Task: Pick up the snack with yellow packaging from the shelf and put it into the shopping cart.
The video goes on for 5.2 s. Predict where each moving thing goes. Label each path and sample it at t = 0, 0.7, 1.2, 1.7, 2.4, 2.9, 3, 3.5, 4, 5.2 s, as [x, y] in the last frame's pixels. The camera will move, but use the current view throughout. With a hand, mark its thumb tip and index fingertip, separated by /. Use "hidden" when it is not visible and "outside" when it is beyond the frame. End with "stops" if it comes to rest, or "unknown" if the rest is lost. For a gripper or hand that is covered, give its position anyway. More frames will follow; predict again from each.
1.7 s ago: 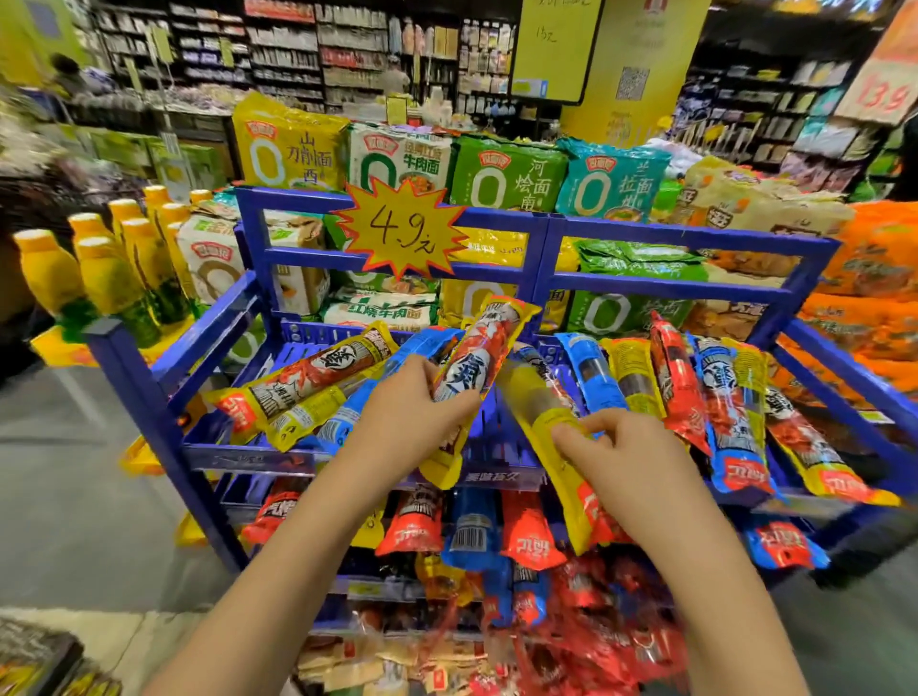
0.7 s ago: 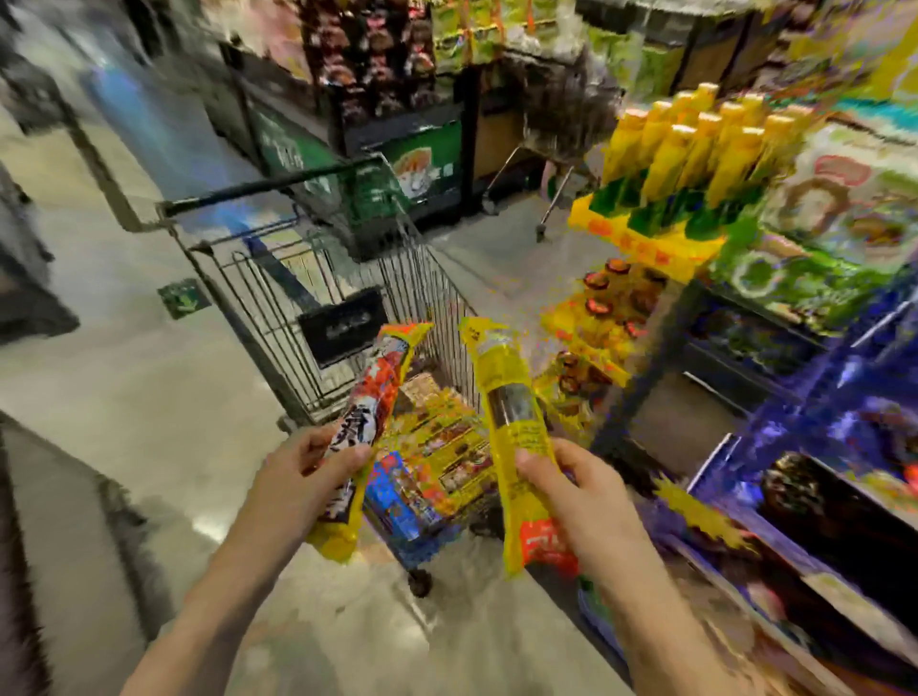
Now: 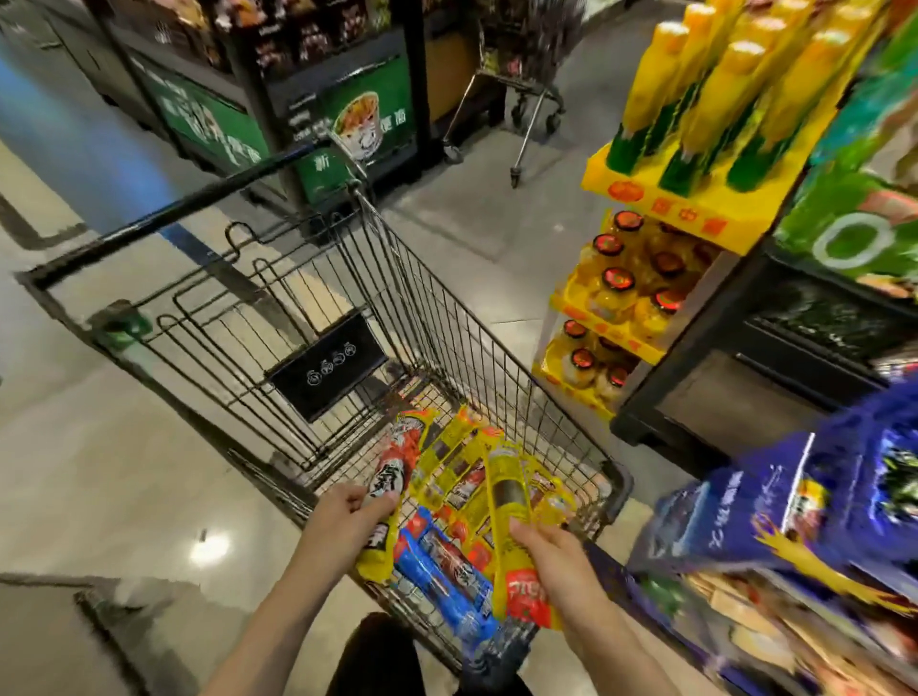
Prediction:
yellow sausage snack pack: [390, 485] [393, 416] [486, 476] [510, 505] [504, 495] [499, 501] stops
yellow sausage snack pack: [512, 528] [460, 470] [535, 523] [540, 531] [540, 520] [530, 515] stops
left hand: [403, 491]/[380, 500] [396, 417]/[383, 415] [485, 478]/[470, 473] [507, 517]/[492, 500] [491, 516]/[482, 498] [482, 483]/[488, 457] [506, 480]/[512, 449] outside outside outside
right hand: [504, 521]/[497, 530] [447, 451]/[460, 472] [518, 518]/[516, 518] [524, 541]/[532, 541] [519, 527]/[534, 531] [534, 540]/[552, 534] [573, 563]/[597, 552] outside outside outside

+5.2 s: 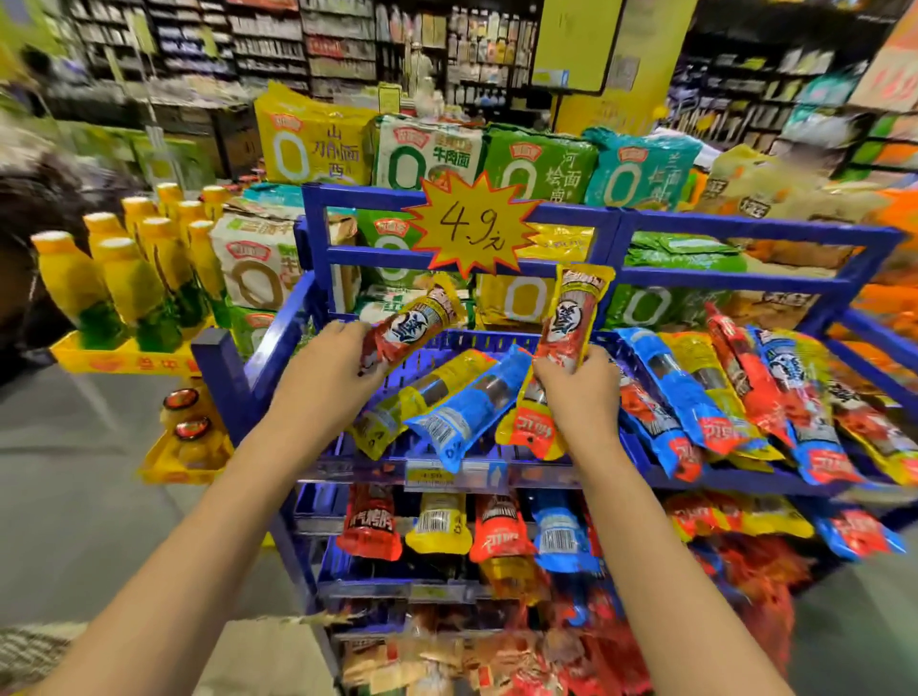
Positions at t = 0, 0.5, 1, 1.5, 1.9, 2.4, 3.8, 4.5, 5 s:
yellow sausage snack pack: [406, 330] [311, 405] outside hidden outside outside outside stops
yellow sausage snack pack: [559, 352] [467, 388] outside outside outside outside outside outside outside
left hand: [388, 355]/[375, 339] [328, 465]/[292, 422] outside unknown
right hand: [536, 359]/[555, 360] [449, 431]/[461, 378] outside outside outside outside outside outside outside

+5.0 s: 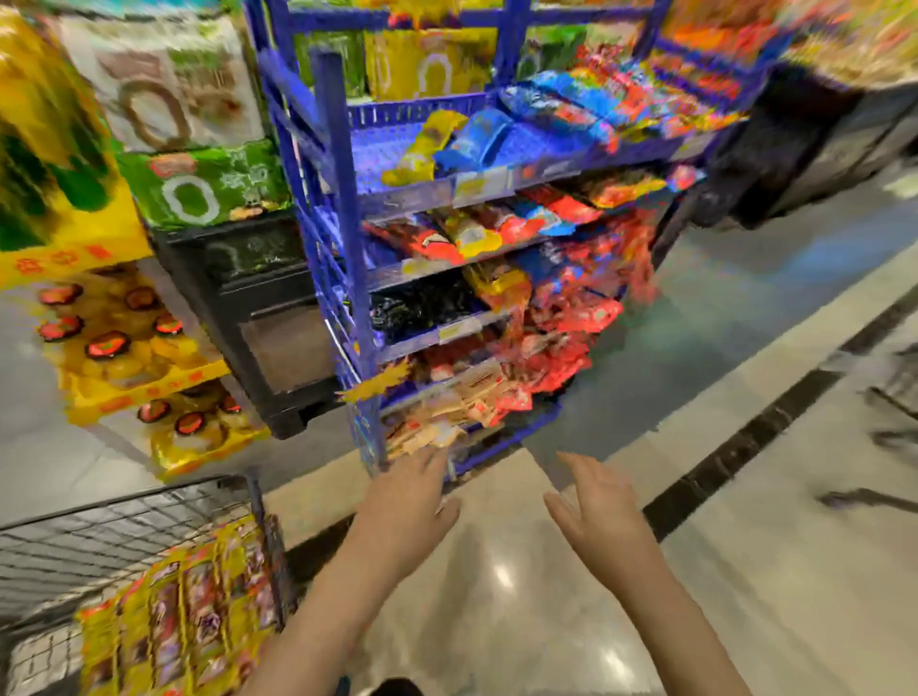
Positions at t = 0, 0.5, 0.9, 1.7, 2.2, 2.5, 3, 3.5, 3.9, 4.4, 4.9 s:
yellow sausage snack pack: [423, 149] [423, 149] [423, 149] [534, 49] [607, 93] [600, 100] [606, 84] [544, 228] outside outside outside
yellow sausage snack pack: hidden hidden [660, 81] [660, 81] [661, 89] [675, 52] [700, 21] [567, 153] [484, 512] [323, 637] [197, 643]
left hand: [464, 492]/[456, 437] [499, 257]/[484, 213] [439, 142]/[422, 119] [543, 72]/[517, 43] [622, 106]/[597, 80] [618, 102]/[585, 85] [626, 93]/[601, 71] [552, 228]/[536, 219] outside outside outside
right hand: [543, 486]/[557, 449] [569, 278]/[572, 254] [635, 183]/[630, 175] [677, 109]/[674, 101] [657, 109]/[662, 114] [679, 76]/[683, 81] [716, 38]/[704, 31] [582, 178]/[570, 178] [486, 523]/[501, 510] [326, 648]/[337, 650] [210, 653]/[212, 651]

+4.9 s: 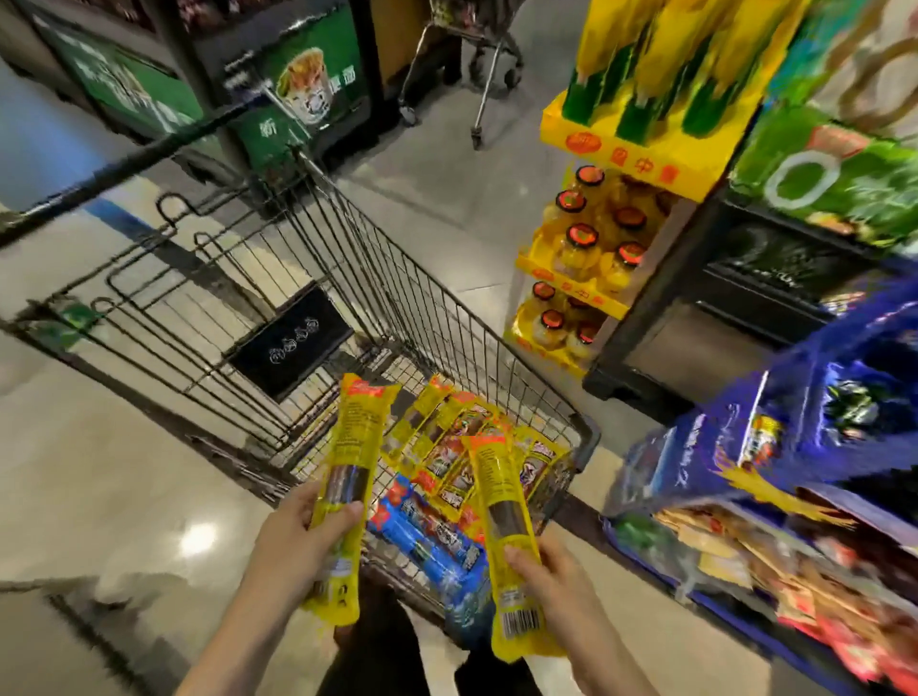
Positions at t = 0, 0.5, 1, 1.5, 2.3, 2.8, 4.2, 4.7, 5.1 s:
yellow sausage snack pack: [346, 491] [385, 398] [424, 419] [433, 427] stops
yellow sausage snack pack: [509, 542] [459, 474] [484, 449] [491, 460] [496, 445] stops
left hand: [374, 503]/[347, 481] [396, 411]/[384, 409] [419, 433]/[412, 426] [430, 443]/[425, 424] [406, 426]/[402, 413] [528, 535]/[542, 492] unknown
right hand: [504, 553]/[505, 552] [458, 476]/[453, 491] [477, 455]/[494, 465] [481, 476]/[485, 490] [460, 464]/[479, 469] [599, 641]/[634, 621] unknown

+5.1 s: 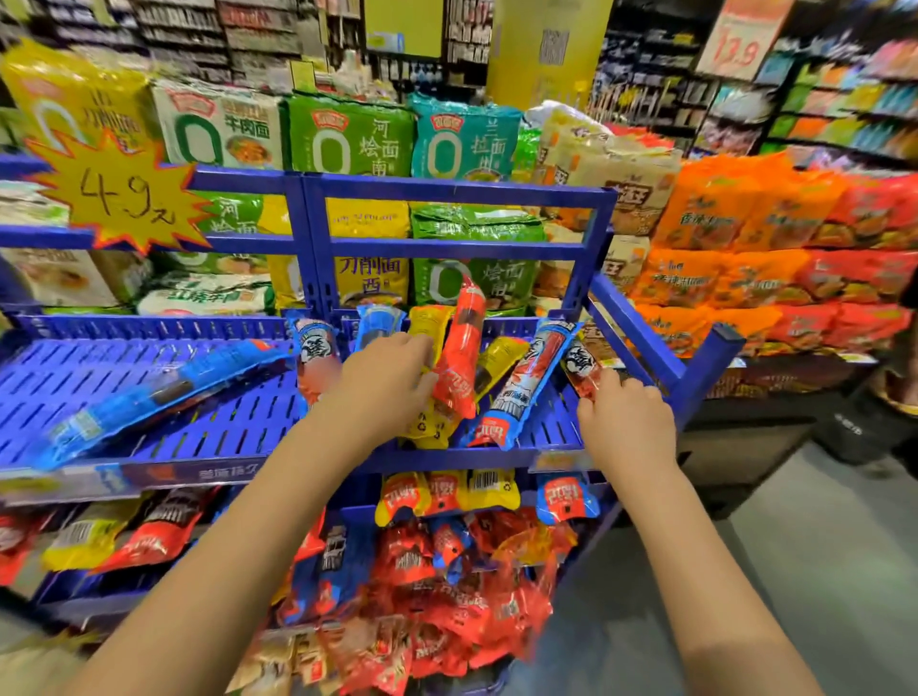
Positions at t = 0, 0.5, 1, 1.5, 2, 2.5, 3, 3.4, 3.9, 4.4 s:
yellow sausage snack pack: [426, 359] [423, 360] [437, 359] [451, 267] outside hidden hidden hidden outside outside
yellow sausage snack pack: [582, 373] [586, 384] [620, 389] [582, 348] [132, 464] hidden outside outside outside outside
left hand: [437, 370]/[430, 348] [406, 360]/[406, 347] [444, 360]/[419, 343] [476, 288]/[435, 248] outside unknown
right hand: [589, 393]/[609, 384] [586, 389]/[600, 396] [611, 387]/[630, 383] [569, 363]/[583, 335] [137, 527]/[156, 438] unknown

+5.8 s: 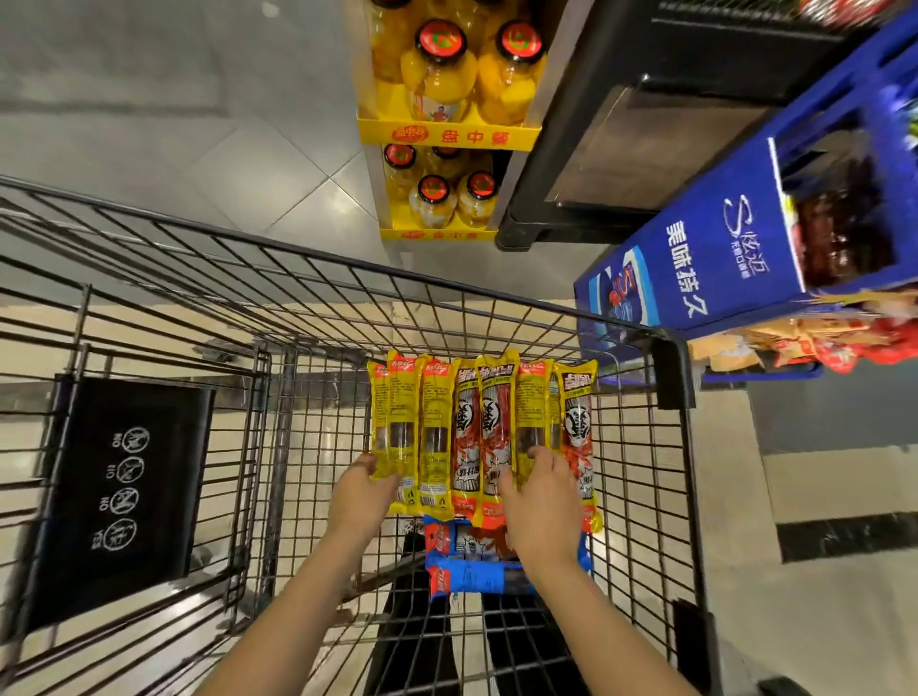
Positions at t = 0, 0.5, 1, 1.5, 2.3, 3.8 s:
left hand: [397, 473]/[380, 456] [616, 551]/[571, 479] outside outside outside unknown
right hand: [505, 461]/[532, 446] [827, 612]/[774, 538] outside outside outside outside

